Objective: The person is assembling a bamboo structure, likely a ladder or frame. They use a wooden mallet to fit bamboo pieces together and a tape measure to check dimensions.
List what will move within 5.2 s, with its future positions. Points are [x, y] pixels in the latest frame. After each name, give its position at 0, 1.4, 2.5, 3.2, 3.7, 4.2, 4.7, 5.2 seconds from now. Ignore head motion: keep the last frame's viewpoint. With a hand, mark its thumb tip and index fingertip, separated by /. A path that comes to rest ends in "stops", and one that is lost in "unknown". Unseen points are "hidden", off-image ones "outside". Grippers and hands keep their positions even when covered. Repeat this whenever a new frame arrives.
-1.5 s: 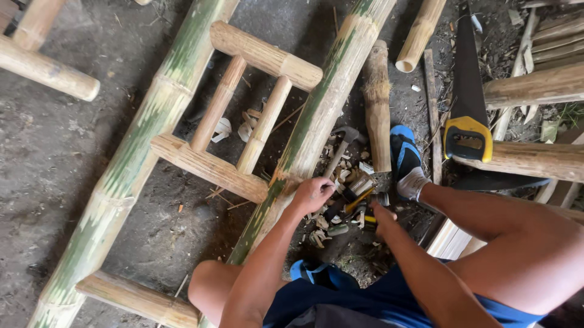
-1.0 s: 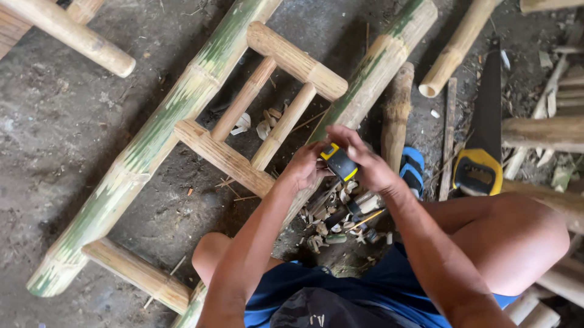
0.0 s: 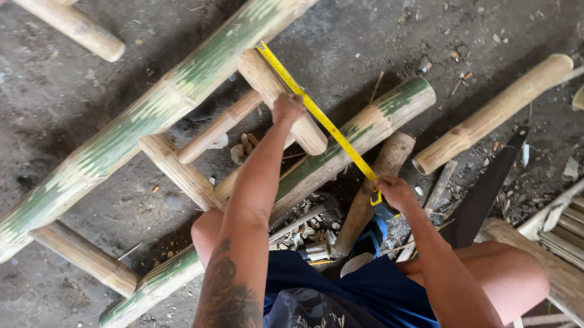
yellow and black tape measure: [384, 205] [235, 192] [198, 270] [193, 262] [168, 270] [245, 219] [286, 234] [282, 228]
claw hammer with wooden handle: [306, 217] [306, 217] [306, 217] [306, 217] [306, 217] [306, 217] [328, 201] [370, 185]
left hand: [303, 99]/[299, 104] [199, 165]/[203, 158] [155, 278]/[172, 277] [159, 272]/[174, 275] [129, 267]/[143, 262] [239, 194]/[246, 197] [296, 233]/[293, 225] [262, 160]/[243, 138]
right hand: [376, 184]/[377, 185] [219, 171]/[219, 176] [145, 233]/[149, 231] [139, 235]/[142, 233] [124, 247]/[125, 244] [284, 165]/[291, 169] [315, 198]/[322, 204] [358, 185]/[360, 186]

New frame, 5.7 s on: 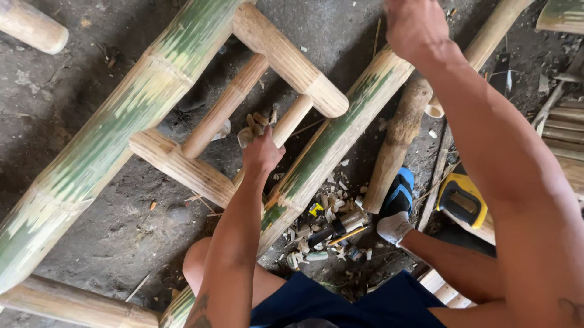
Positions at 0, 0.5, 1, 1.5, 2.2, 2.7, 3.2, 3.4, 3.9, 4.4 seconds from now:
yellow and black tape measure: [315, 213] [315, 213] [315, 213] [337, 214] [359, 169] [401, 168] [377, 144] [377, 140] stops
claw hammer with wooden handle: [405, 90] [404, 32] [439, 98] [416, 144] [424, 153] stops
left hand: [283, 148]/[268, 127] [285, 146]/[268, 129] [294, 150]/[286, 133] [331, 220]/[336, 200] [349, 158]/[343, 152] [279, 35]/[277, 39] [297, 48]/[298, 55] [291, 42]/[290, 53] [289, 38]/[290, 47] [290, 40]/[293, 48]
right hand: [392, 13]/[390, 1] [405, 34]/[391, 0] [432, 103]/[438, 100] [407, 148]/[409, 141] [360, 160]/[355, 149] [384, 147]/[376, 150] [377, 118]/[377, 116] [377, 113]/[377, 111] [377, 113]/[376, 111] [373, 111]/[376, 119]

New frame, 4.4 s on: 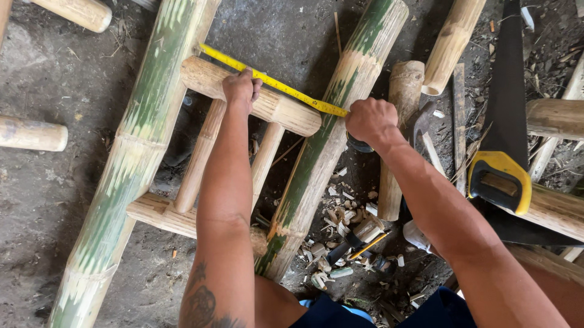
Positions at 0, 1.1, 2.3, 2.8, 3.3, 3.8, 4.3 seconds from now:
yellow and black tape measure: [361, 141] [363, 142] [358, 132] [355, 130] [365, 145] [206, 267] outside
left hand: [248, 67]/[254, 73] [279, 85]/[277, 84] [278, 87]/[281, 87] [278, 86]/[283, 87] [272, 92]/[280, 89] [159, 272]/[143, 262] outside
right hand: [346, 116]/[355, 121] [350, 112]/[351, 112] [353, 112]/[354, 111] [351, 113]/[351, 109] [347, 117]/[352, 118] [182, 251]/[186, 249] [171, 326]/[176, 320]

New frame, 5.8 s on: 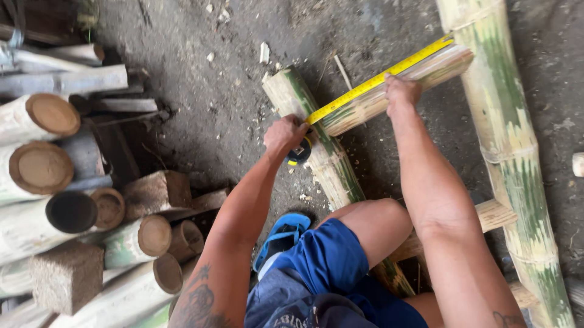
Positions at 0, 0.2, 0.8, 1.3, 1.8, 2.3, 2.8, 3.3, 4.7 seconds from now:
yellow and black tape measure: [298, 152] [300, 152] [308, 149] [345, 156] [409, 279] [370, 311] [371, 305] stops
left hand: [308, 124]/[296, 125] [309, 123]/[301, 123] [313, 119]/[305, 127] [374, 138]/[356, 133] [441, 281]/[430, 266] [368, 322]/[374, 307] [396, 321]/[395, 321] [494, 265]/[531, 270] [497, 240]/[545, 245]
right hand: [384, 73]/[386, 74] [388, 73]/[389, 74] [387, 74]/[387, 76] [425, 114]/[423, 118] [430, 284]/[424, 278] outside outside outside outside

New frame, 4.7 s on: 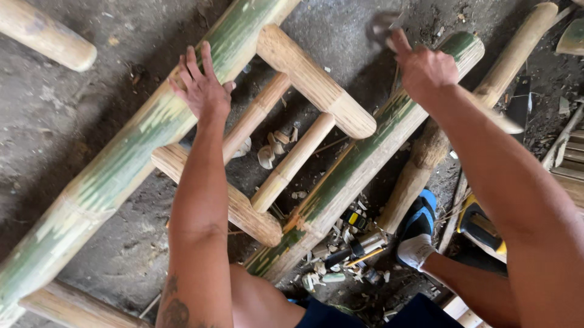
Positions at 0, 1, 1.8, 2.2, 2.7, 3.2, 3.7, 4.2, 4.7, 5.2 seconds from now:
yellow and black tape measure: [356, 220] [353, 219] [382, 208] [379, 203] [406, 168] [402, 153] [413, 151] [401, 150] [399, 152] [395, 150]
claw hammer with wooden handle: [420, 62] [442, 177] [436, 182] stops
left hand: [232, 87]/[204, 43] [341, 225]/[361, 209] [366, 191]/[361, 191] [375, 177]/[363, 177] [339, 92]/[326, 88] [321, 65]/[308, 65] [337, 76]/[336, 74] [336, 79]/[335, 78] [334, 81]/[333, 84] [334, 81]/[332, 83]
right hand: [403, 58]/[398, 27] [440, 183]/[447, 176] [378, 180]/[378, 180] [385, 185]/[366, 164] [391, 151]/[382, 148] [390, 131]/[388, 134] [397, 124]/[399, 126] [393, 126]/[394, 131] [399, 134]/[397, 138] [389, 130]/[390, 133]

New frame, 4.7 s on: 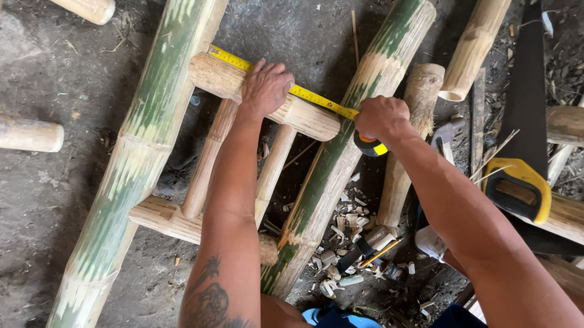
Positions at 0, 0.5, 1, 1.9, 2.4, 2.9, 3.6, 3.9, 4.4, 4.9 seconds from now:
yellow and black tape measure: [370, 143] [367, 142] [264, 237] outside outside outside outside outside [243, 252] [356, 232]
left hand: [286, 83]/[288, 85] [287, 83]/[287, 85] [209, 221]/[178, 212] outside outside outside outside outside [226, 245]/[232, 242] [369, 230]/[350, 222]
right hand: [369, 120]/[372, 124] [359, 119]/[364, 120] [235, 209]/[236, 207] [184, 315]/[187, 312] [171, 311]/[174, 309] outside/[175, 326] outside [154, 319]/[157, 313] [252, 170]/[253, 168] [364, 174]/[357, 174]

